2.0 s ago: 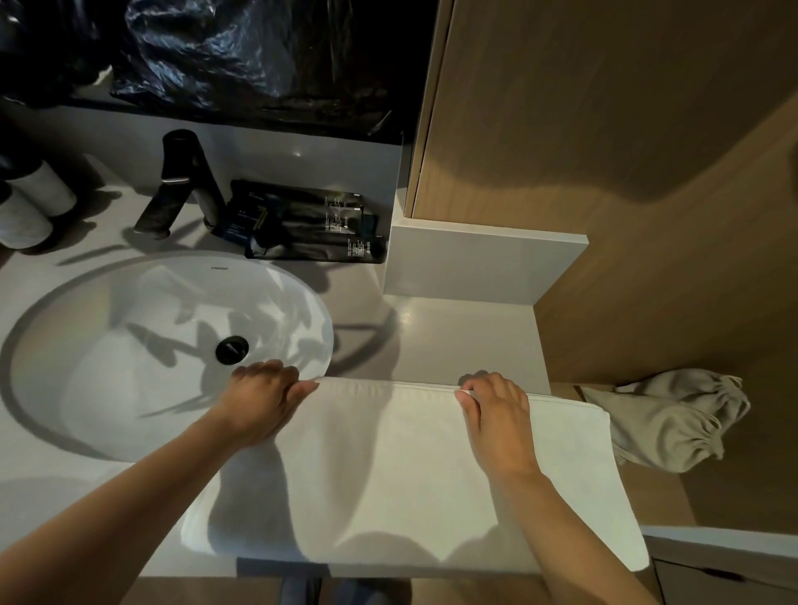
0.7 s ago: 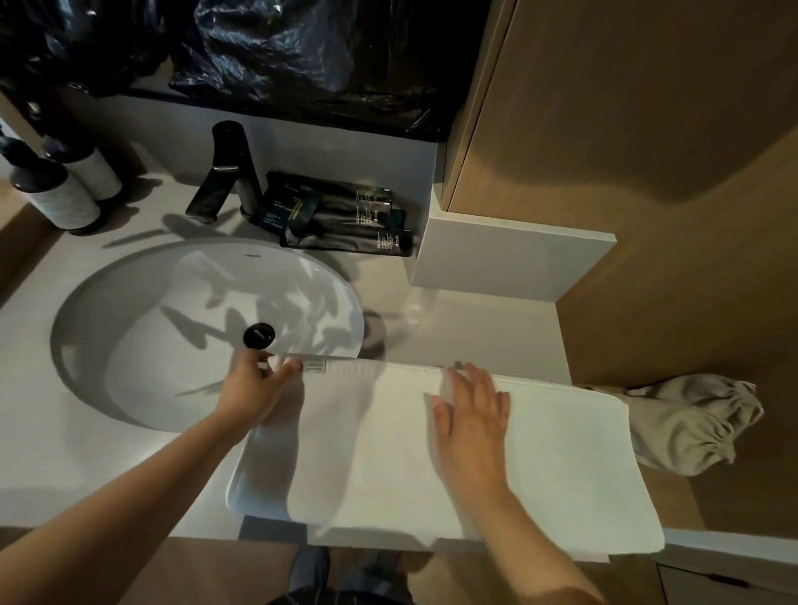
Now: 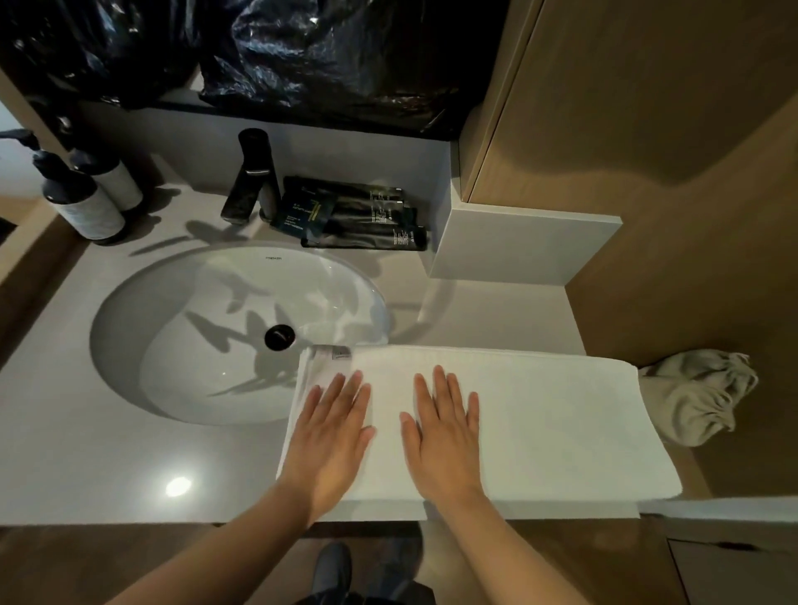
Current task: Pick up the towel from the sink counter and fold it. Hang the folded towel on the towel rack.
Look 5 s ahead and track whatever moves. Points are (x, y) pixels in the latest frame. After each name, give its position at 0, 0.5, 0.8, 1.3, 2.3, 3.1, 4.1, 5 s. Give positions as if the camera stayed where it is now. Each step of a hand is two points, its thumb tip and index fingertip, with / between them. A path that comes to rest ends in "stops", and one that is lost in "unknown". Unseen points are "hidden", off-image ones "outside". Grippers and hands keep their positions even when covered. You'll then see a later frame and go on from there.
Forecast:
white hand towel with label: (474, 424) (474, 424) (474, 424) (474, 424) (482, 446) (553, 395) hidden hidden
left hand: (370, 422)/(365, 376) (388, 438)/(369, 375) (456, 465)/(446, 418) (501, 451)/(469, 406) (621, 385)/(596, 360) (697, 252)/(693, 255) unknown
right hand: (407, 411)/(425, 370) (473, 455)/(501, 409) (504, 461)/(527, 416) (665, 474)/(696, 462) (656, 476)/(635, 494) (792, 412)/(755, 426) unknown

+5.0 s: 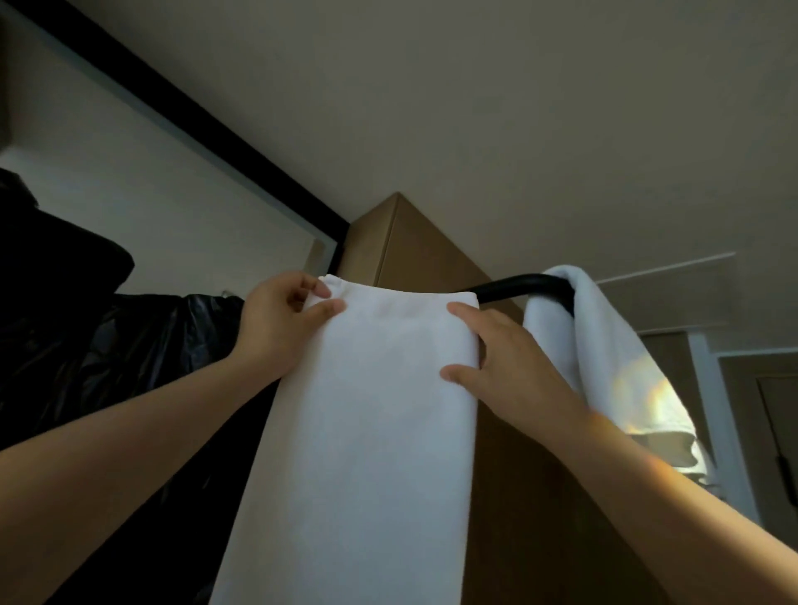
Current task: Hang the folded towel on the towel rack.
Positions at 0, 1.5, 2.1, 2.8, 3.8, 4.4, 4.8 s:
white hand towel with label: (362, 486) (428, 428) (412, 421) (408, 423) (430, 410) (422, 414) (426, 415)
left hand: (341, 301)/(329, 299) (393, 306)/(390, 319) (388, 316)/(390, 338) (389, 314)/(388, 332) (388, 317)/(389, 338) (382, 322)/(380, 348) (380, 301)/(370, 321)
right hand: (437, 361)/(449, 295) (459, 285)/(495, 296) (467, 260)/(494, 282) (466, 339)/(480, 281) (483, 264)/(504, 272) (476, 307)/(505, 261) (473, 303)/(480, 267)

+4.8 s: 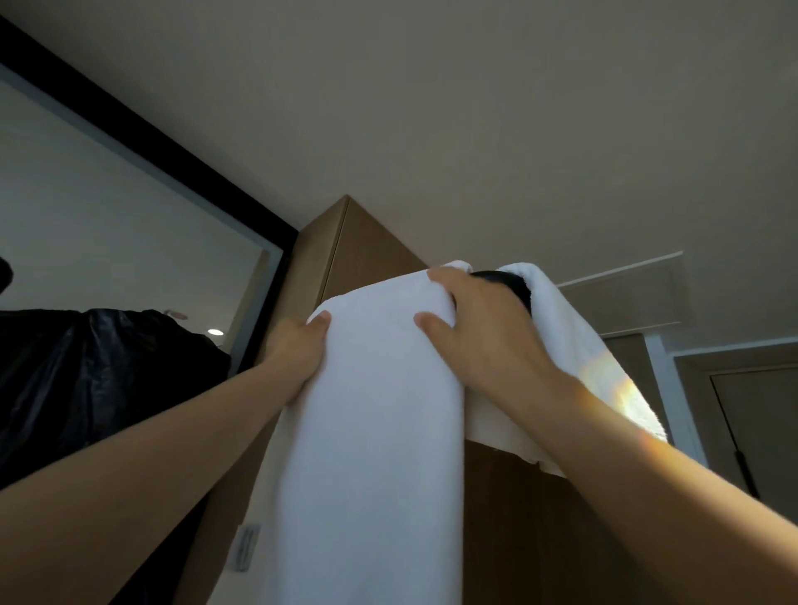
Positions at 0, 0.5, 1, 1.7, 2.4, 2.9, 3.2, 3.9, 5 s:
white hand towel with label: (372, 437) (387, 416) (390, 419) (386, 385) (372, 380) (370, 390) (374, 388) (377, 368) (381, 385)
left hand: (323, 309)/(314, 332) (349, 282)/(343, 303) (322, 334)/(334, 356) (336, 312)/(328, 328) (316, 319)/(319, 339) (314, 337)/(304, 351) (327, 340)/(320, 337) (414, 430)/(394, 370) (406, 483)/(421, 468)
right hand: (419, 304)/(426, 264) (431, 274)/(453, 271) (432, 315)/(451, 257) (435, 295)/(429, 267) (404, 285)/(424, 268) (400, 299)/(417, 255) (421, 383)/(444, 330) (445, 422)/(446, 415) (416, 409)/(425, 444)

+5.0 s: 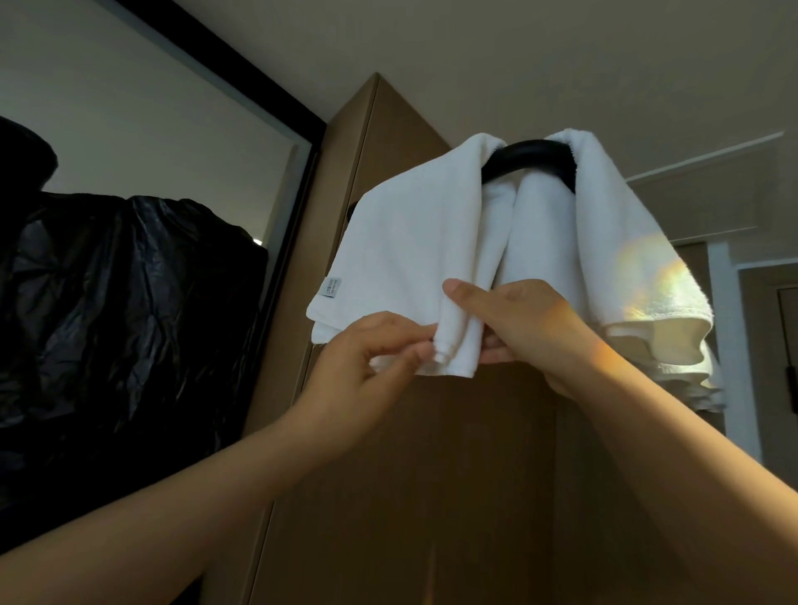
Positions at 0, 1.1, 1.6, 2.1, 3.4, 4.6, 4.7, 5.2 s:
left hand: (431, 347)/(446, 337) (362, 320)/(378, 327) (356, 320)/(373, 327) (354, 321)/(373, 333) (406, 255)/(394, 234) (454, 291)/(406, 246) (442, 295)/(422, 246) (437, 326)/(425, 324)
right hand: (443, 283)/(452, 321) (450, 330)/(446, 313) (427, 312)/(456, 323) (425, 321)/(448, 326) (432, 272)/(457, 252) (456, 347)/(447, 351) (460, 340)/(457, 353) (460, 323)/(454, 362)

